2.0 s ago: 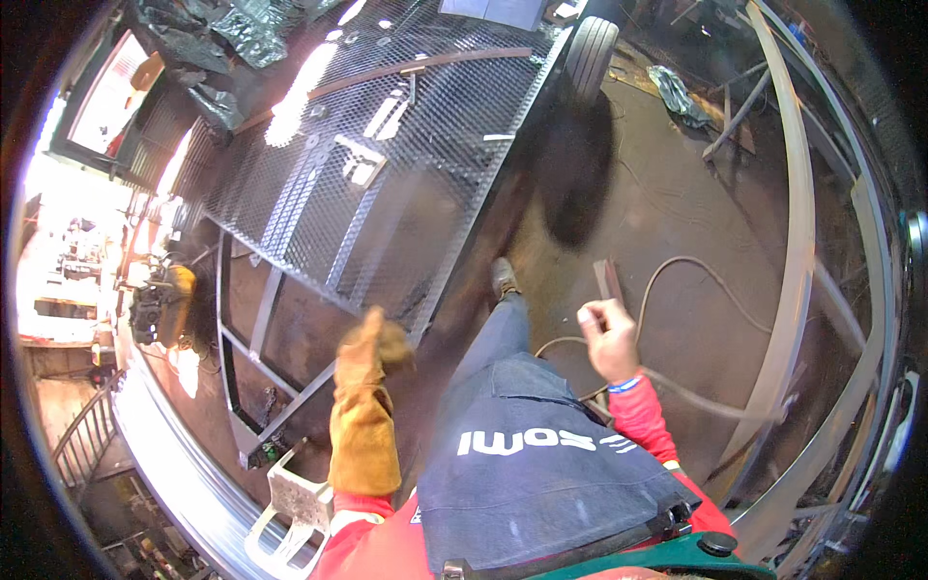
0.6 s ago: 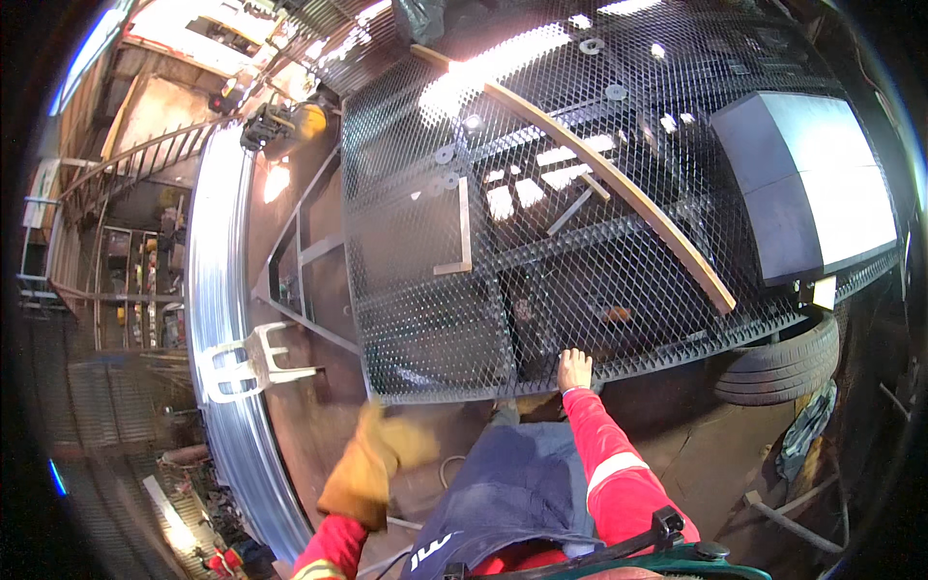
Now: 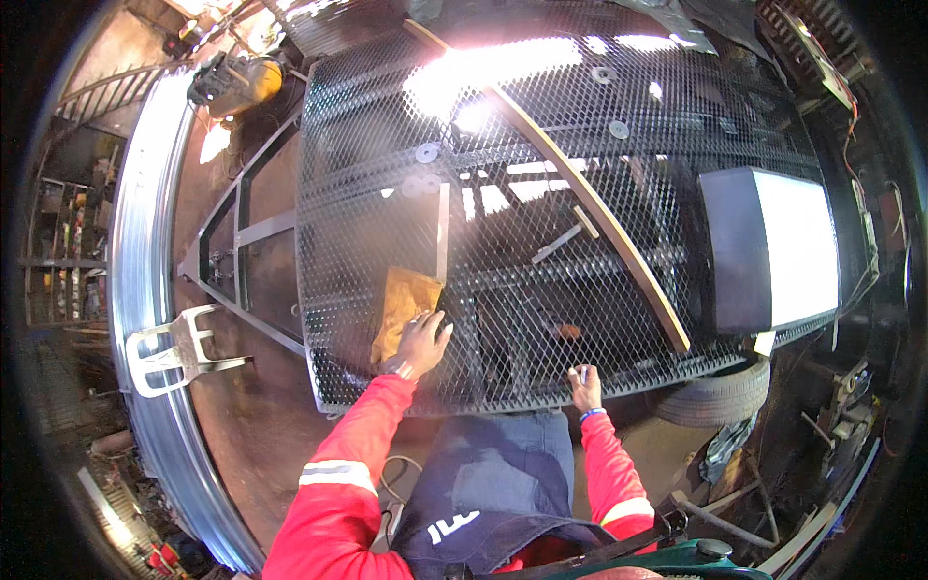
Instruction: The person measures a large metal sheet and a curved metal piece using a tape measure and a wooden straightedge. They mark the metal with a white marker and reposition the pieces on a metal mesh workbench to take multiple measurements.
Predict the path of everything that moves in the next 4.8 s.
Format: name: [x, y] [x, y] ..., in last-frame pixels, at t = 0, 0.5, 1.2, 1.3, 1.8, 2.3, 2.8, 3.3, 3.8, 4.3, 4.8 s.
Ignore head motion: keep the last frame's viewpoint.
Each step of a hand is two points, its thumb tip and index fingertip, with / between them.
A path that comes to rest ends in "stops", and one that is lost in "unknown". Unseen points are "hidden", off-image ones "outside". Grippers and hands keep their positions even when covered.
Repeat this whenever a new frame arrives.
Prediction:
tape measure with green blade: hidden hidden [477, 224] [501, 292] [658, 460] [716, 500] [760, 491] [816, 431] [810, 419] [814, 375] [814, 293]
white marker: hidden hidden hidden hidden hidden hidden hidden hidden [820, 411] [823, 364] [833, 264]
left hand: [449, 327]/[440, 312] [426, 295]/[400, 293] [423, 295]/[399, 293] [419, 294]/[395, 294] [601, 418]/[603, 408] [728, 489]/[714, 500] [770, 490]/[754, 496] [820, 422]/[816, 419] [807, 428]/[802, 415] [813, 381]/[806, 368] [784, 293]/[777, 301]
right hand: [575, 368]/[580, 369] [500, 180]/[522, 158] [469, 235]/[472, 217] [496, 307]/[491, 283] [650, 467]/[651, 451] [720, 508]/[719, 492] [768, 489]/[761, 488] [823, 439]/[814, 431] [816, 424]/[811, 416] [822, 374]/[820, 376] [830, 261]/[828, 263]

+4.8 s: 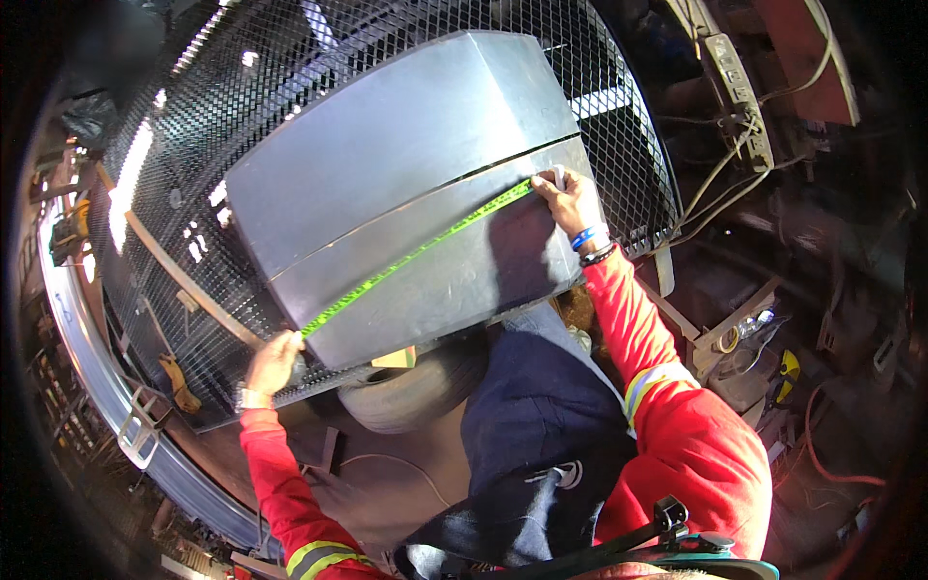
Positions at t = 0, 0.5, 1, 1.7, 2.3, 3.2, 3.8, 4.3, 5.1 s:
tape measure with green blade: [290, 362] [290, 269] [298, 250] [260, 316] [282, 300] [271, 298] [262, 304] stops
white marker: [560, 180] [560, 178] [562, 179] [594, 160] hidden hidden [574, 157] [565, 159] [574, 155]
left hand: [300, 336]/[299, 346] [282, 292]/[279, 303] [283, 283]/[278, 295] [272, 292]/[272, 299] [280, 277]/[280, 281] [276, 282]/[275, 281] [272, 283]/[267, 285] stops
right hand: [540, 179]/[543, 182] [540, 173]/[542, 170] [543, 175]/[545, 173] [576, 160]/[577, 158] [587, 147]/[588, 143] [574, 151]/[579, 150] [551, 155]/[554, 157] [544, 155]/[547, 156] [550, 151]/[558, 151]

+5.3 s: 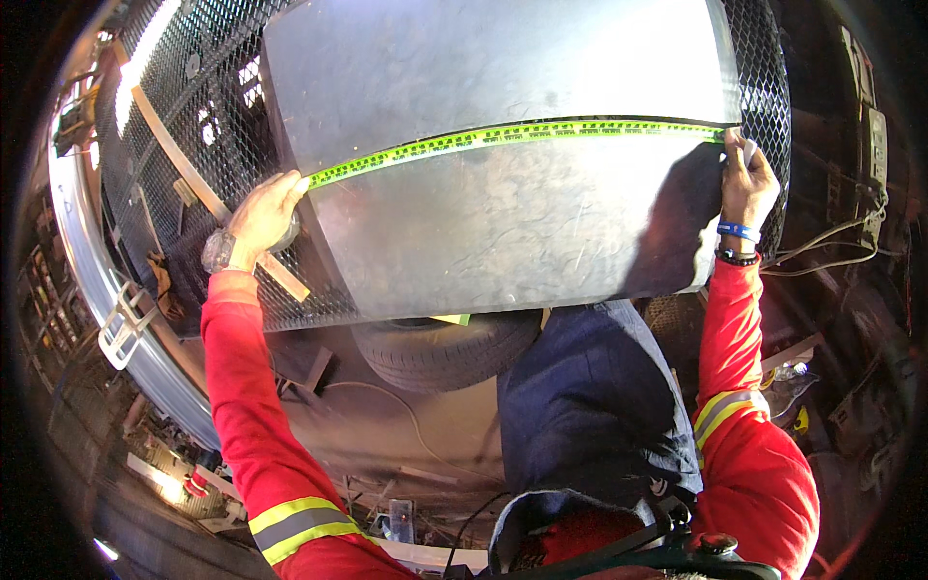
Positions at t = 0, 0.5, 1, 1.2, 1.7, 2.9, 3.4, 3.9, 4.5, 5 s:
tape measure with green blade: [284, 228] [287, 230] [289, 233] [289, 233] [290, 231] [289, 218] [306, 213] [267, 195] [276, 200] [271, 201]
white marker: [750, 152] [711, 200] [549, 198] [540, 186] [538, 181] [748, 152] [730, 128] [745, 121] stops
left hand: [303, 185]/[292, 188] [303, 186]/[292, 191] [302, 189]/[297, 184] [302, 190]/[297, 184] [303, 187]/[297, 182] [297, 188]/[293, 184] [286, 188]/[277, 202] [292, 159]/[287, 165] [302, 155]/[298, 168] [293, 160]/[286, 173]
right hand: [727, 134]/[728, 137] [760, 195]/[708, 164] [535, 196]/[541, 179] [527, 186]/[532, 169] [522, 182]/[527, 171] [726, 136]/[743, 130] [714, 116]/[715, 121] [730, 116]/[729, 113] [736, 107]/[739, 113] [725, 102]/[730, 121]

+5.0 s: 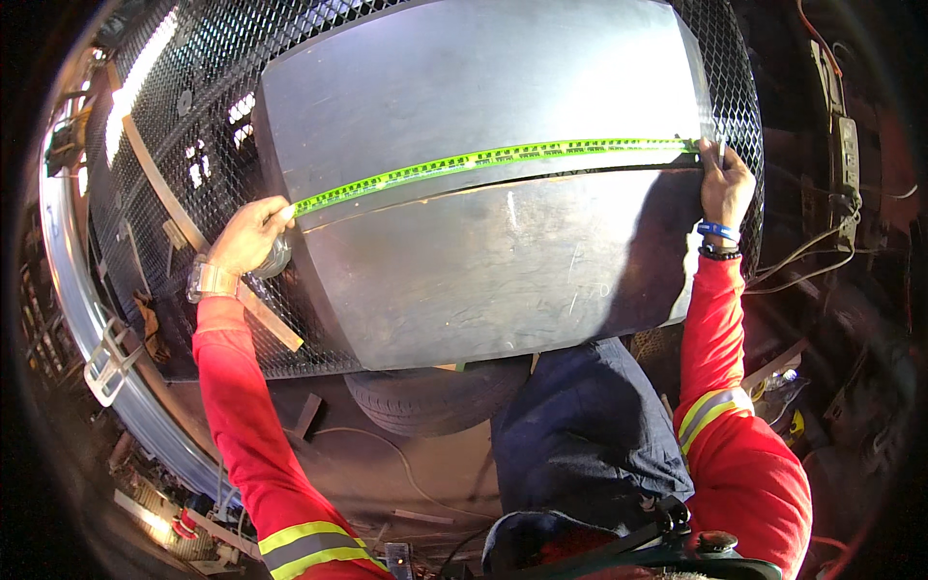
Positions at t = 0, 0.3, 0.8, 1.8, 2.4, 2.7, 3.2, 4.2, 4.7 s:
tape measure with green blade: [273, 255] [269, 256] [269, 257] [271, 256] [277, 254] [318, 328] [435, 420] [457, 503] [371, 510]
white marker: [721, 151] [719, 150] [691, 210] [543, 209] [605, 233] [582, 324] [548, 423] [592, 386] [411, 385]
left hand: [289, 212]/[282, 225] [288, 212]/[281, 226] [287, 214]/[279, 224] [286, 213]/[281, 222] [291, 212]/[286, 225] [321, 303]/[318, 300] [400, 415]/[387, 396] [463, 486]/[458, 481] [370, 490]/[371, 485]
right hand: [701, 139]/[706, 156] [701, 141]/[701, 149] [697, 198]/[674, 171] [522, 202]/[526, 192] [590, 207]/[577, 210] [609, 314]/[593, 321] [531, 424]/[541, 420] [585, 387]/[596, 383] [426, 394]/[434, 391]

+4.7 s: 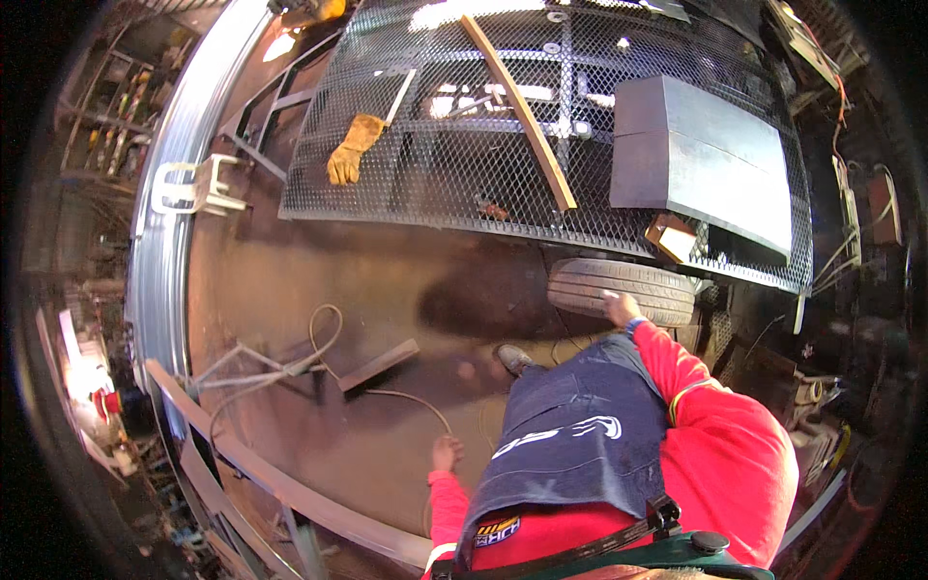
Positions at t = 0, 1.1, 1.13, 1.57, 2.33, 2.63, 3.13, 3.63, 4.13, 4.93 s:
tape measure with green blade: [450, 454] [579, 122] stops
white marker: [610, 294] hidden hidden hidden hidden hidden [613, 456] [712, 432] [773, 278] hidden
L-shaped square straightedge: [399, 99] [399, 99] [399, 99] [398, 101] [401, 61] [525, 183] [607, 211] [637, 211] [604, 225] [647, 258]
bent sheet metal fender: [718, 188] [718, 188] [718, 188] [718, 188] [718, 188] [718, 188] [718, 188] [718, 188] [718, 188] [733, 213]
left hand: [461, 430]/[463, 426] [391, 128]/[390, 116] [388, 128]/[386, 114] [386, 135]/[385, 124] [394, 74]/[406, 78] [503, 172]/[496, 181] [608, 182]/[619, 199] [645, 195]/[638, 208] [603, 208]/[608, 209] [647, 237]/[626, 242]
right hand: [623, 303]/[625, 307] [490, 354]/[488, 369] [478, 379]/[477, 394] [405, 394]/[409, 404] [448, 397]/[444, 404] [526, 428]/[511, 426] [624, 451]/[610, 442] [720, 427]/[706, 421] [782, 279]/[768, 284] [773, 265]/[769, 272]

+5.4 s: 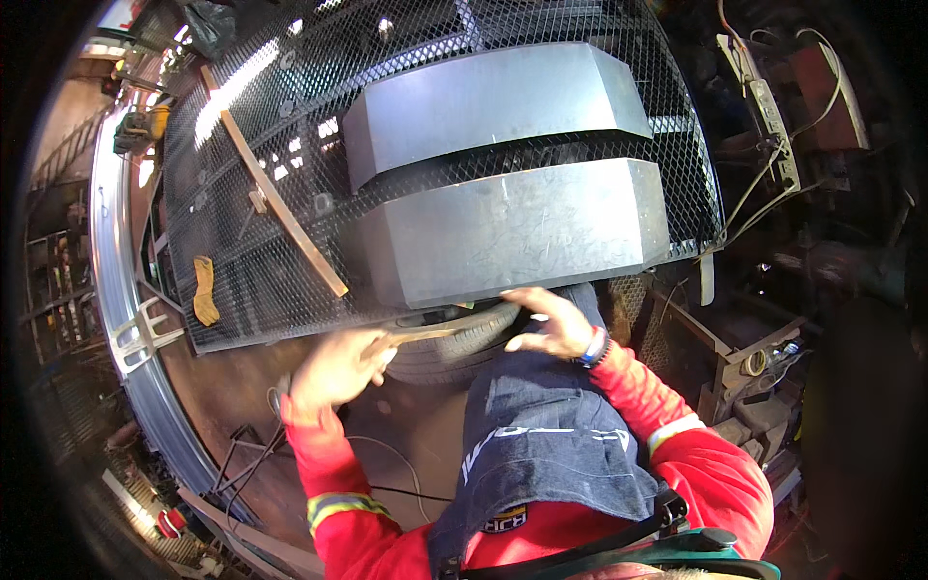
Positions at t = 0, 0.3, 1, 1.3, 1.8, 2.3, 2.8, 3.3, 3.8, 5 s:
white marker: hidden hidden hidden [561, 293] [547, 222] [524, 205] [511, 190] [536, 344] [526, 213] [571, 271]
L-shaped square straightedge: [413, 336] [481, 250] [495, 225] [499, 217] [500, 217] [501, 217] [501, 219] [502, 220] [503, 221] [474, 197]
left hand: [392, 350]/[393, 352] [450, 219]/[449, 204] [473, 192]/[467, 167] [480, 194]/[473, 167] [491, 201]/[477, 166] [490, 202]/[478, 165] [489, 202]/[476, 165] [490, 200]/[476, 165] [489, 199]/[476, 166] [440, 166]/[434, 148]
right hand: [514, 343]/[513, 303] [491, 298]/[489, 304] [518, 311]/[517, 329] [569, 279]/[558, 291] [547, 225]/[549, 214] [521, 208]/[522, 197] [508, 193]/[508, 184] [540, 361]/[544, 350] [522, 221]/[524, 208] [571, 277]/[571, 269]

